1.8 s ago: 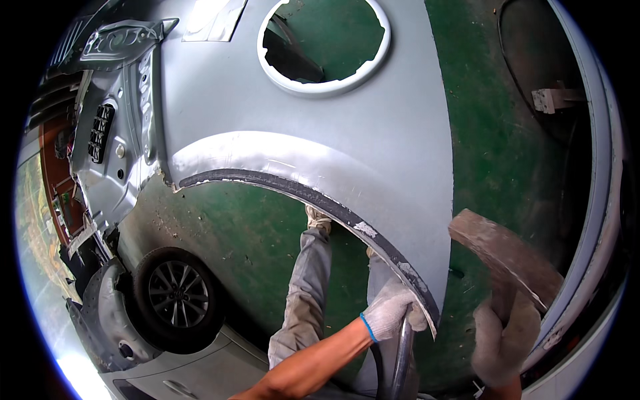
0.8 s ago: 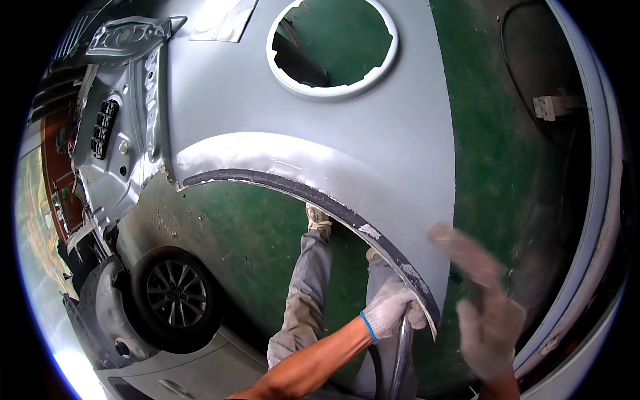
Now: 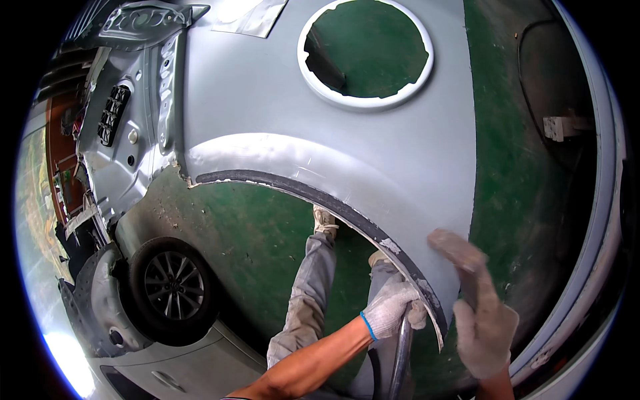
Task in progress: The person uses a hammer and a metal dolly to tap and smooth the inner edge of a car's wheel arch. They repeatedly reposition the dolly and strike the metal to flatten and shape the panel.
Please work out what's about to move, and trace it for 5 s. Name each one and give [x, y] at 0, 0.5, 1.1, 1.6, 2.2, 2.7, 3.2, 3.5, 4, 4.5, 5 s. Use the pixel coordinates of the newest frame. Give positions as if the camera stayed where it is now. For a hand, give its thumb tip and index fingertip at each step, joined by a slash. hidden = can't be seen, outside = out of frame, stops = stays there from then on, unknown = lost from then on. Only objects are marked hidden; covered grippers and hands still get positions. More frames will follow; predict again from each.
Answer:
cross-peen body hammer: [471, 285] [481, 269] [446, 271] [458, 267] [442, 231] [432, 217] [437, 254] [449, 254] [350, 172] [345, 157] [323, 152]
steel-handled sledge hammer (dolly): [405, 333] [398, 319] [400, 320] [397, 319] [390, 307] [388, 305] [388, 301] [377, 293] [343, 262] [345, 260] [319, 252]
left hand: [424, 290]/[423, 289] [415, 272]/[412, 276] [419, 278]/[418, 281] [417, 277]/[415, 279] [409, 270]/[407, 272] [406, 267]/[403, 275] [408, 268]/[406, 278] [393, 258]/[389, 269] [350, 213]/[345, 219] [359, 220]/[359, 223] [331, 211]/[333, 218]
right hand: [477, 314]/[485, 268] [466, 292]/[477, 239] [461, 298]/[460, 254] [457, 292]/[463, 241] [440, 260]/[453, 207] [422, 245]/[436, 191] [446, 285]/[449, 234] [442, 286]/[459, 237] [359, 205]/[365, 147] [335, 190]/[350, 138] [318, 186]/[337, 130]

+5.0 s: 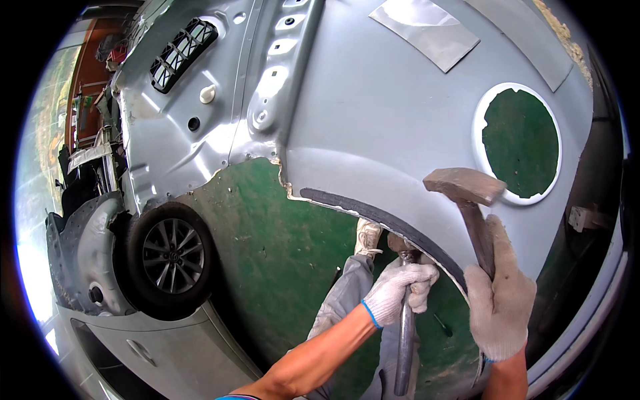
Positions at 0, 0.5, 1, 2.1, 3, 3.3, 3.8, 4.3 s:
cross-peen body hammer: [480, 235] [451, 242] [458, 231] [404, 182] [386, 173] [353, 189] [373, 172] [358, 206]
steel-handled sledge hammer (dolly): [407, 301] [402, 294] [381, 286] [344, 264] [326, 252] [325, 246] [325, 244] [309, 236]
left hand: [431, 267]/[427, 272] [422, 258]/[417, 262] [399, 248]/[395, 256] [354, 224]/[351, 229] [338, 215]/[335, 220] [336, 211]/[331, 216] [336, 211]/[331, 215] [322, 197]/[327, 197]
right hand: [472, 266]/[493, 218] [460, 272]/[474, 228] [445, 257]/[464, 211] [392, 209]/[409, 157] [379, 215]/[399, 156] [363, 230]/[370, 168] [369, 233]/[393, 167] [320, 235]/[347, 224]

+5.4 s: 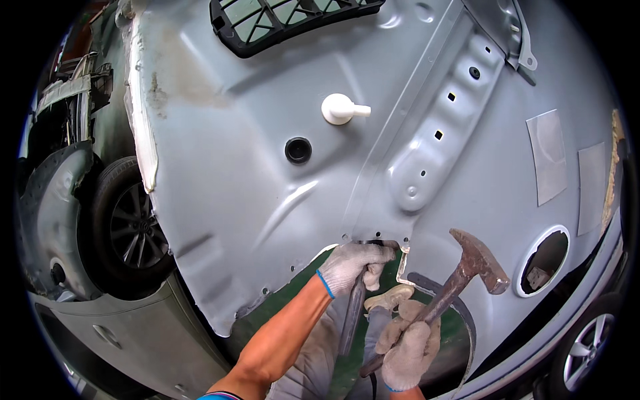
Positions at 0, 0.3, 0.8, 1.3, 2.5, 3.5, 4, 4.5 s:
cross-peen body hammer: [447, 294] [454, 307] [455, 310] [436, 296] [437, 297] [457, 341] [408, 382] [399, 392]
steel-handled sledge hammer (dolly): [357, 290] [360, 290] [360, 291] [364, 296] [365, 299] [360, 311] [370, 342] [385, 367]
left hand: [389, 251]/[390, 255] [397, 256]/[384, 265] [396, 256]/[391, 260] [395, 276]/[394, 271] [400, 282]/[397, 278] [377, 282]/[369, 288] [381, 314]/[378, 320] [404, 349]/[400, 352]
right hand: [421, 320]/[407, 307] [416, 336]/[406, 319] [418, 326]/[409, 312] [420, 321]/[400, 314] [403, 321]/[397, 312] [424, 357]/[432, 347] outside/[403, 389] outside

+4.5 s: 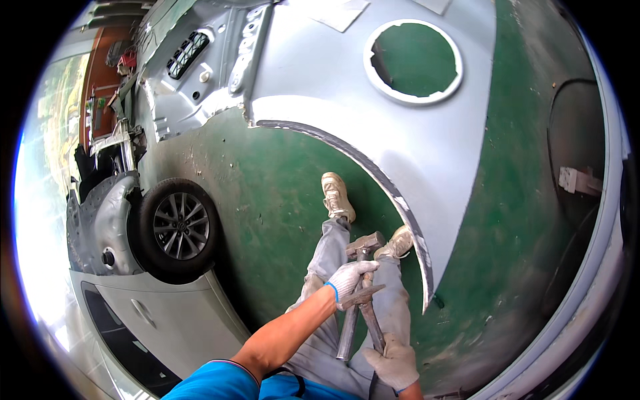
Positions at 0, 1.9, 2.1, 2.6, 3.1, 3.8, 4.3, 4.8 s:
cross-peen body hammer: [372, 322] [455, 276] [455, 280] [481, 287] [471, 300] [423, 296] [376, 272] [353, 263]
steel-handled sledge hammer (dolly): [355, 290] [413, 292] [413, 294] [409, 305] [397, 296] [349, 220] [329, 201] [337, 206]
left hand: [373, 264]/[371, 269] [426, 277]/[425, 275] [425, 277]/[424, 274] [418, 286]/[420, 287] [406, 281]/[408, 285] [361, 226]/[363, 233] [337, 224]/[336, 228] [339, 242]/[337, 242]
right hand: [364, 352]/[378, 345] [453, 309]/[461, 284] [454, 309]/[464, 290] [464, 320]/[469, 309] [460, 318]/[461, 306] [417, 319]/[421, 316] [369, 301]/[378, 295] [343, 290]/[356, 285]

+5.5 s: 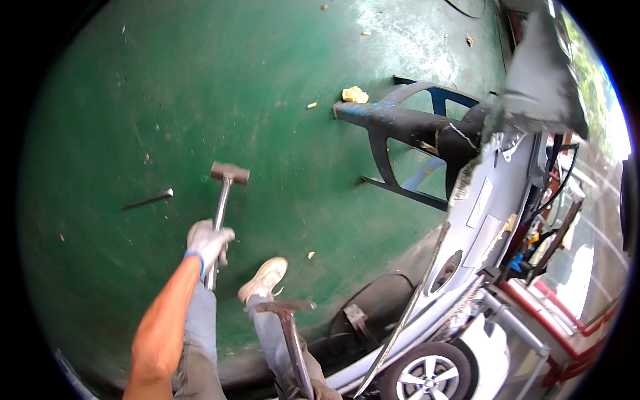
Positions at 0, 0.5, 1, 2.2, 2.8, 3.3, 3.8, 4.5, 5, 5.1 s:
cross-peen body hammer: [295, 350] [438, 336] [429, 281] [466, 298] [450, 292] [416, 278] [442, 295] [446, 256] [443, 266] [442, 269]
steel-handled sledge hammer (dolly): [221, 212] [295, 286] [382, 248] [384, 235] [383, 238] [374, 242] [359, 257] [425, 307] [442, 303] [439, 305]
left hand: [230, 232]/[224, 234] [329, 257]/[309, 257] [410, 226]/[395, 228] [407, 229]/[391, 232] [406, 234]/[391, 238] [399, 237]/[381, 237] [384, 236]/[367, 238] [425, 270]/[416, 277] [434, 261]/[427, 276] [430, 263]/[424, 279]
right hand: [298, 397]/[298, 382] [430, 350]/[424, 322] [435, 287]/[408, 280] [452, 287]/[426, 279] [448, 299]/[428, 288] [424, 288]/[393, 285] [453, 306]/[421, 296] [457, 271]/[436, 252] [459, 285]/[433, 261] [462, 287]/[430, 269]

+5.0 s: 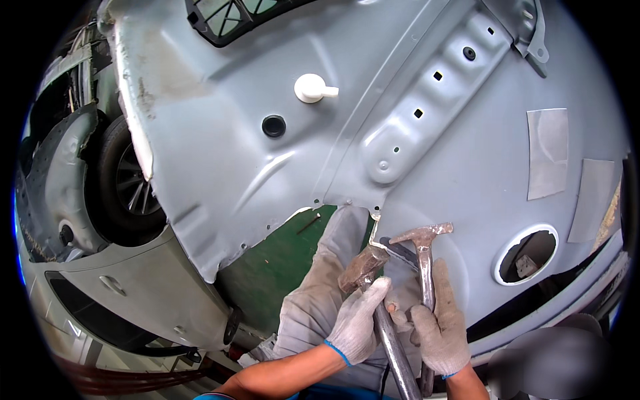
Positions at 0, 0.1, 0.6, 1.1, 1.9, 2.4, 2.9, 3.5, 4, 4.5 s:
cross-peen body hammer: [427, 280] [426, 283] [438, 279] [437, 277] [420, 283] [445, 270] [445, 269] [446, 268] [433, 276] [420, 289]
right hand: [419, 308]/[437, 268] [418, 312]/[431, 276] [423, 307]/[446, 262] [429, 304]/[442, 268] [416, 307]/[436, 262] [422, 301]/[442, 258] [430, 300]/[441, 267] [434, 296]/[447, 265] [425, 301]/[438, 268] [413, 316]/[428, 276]

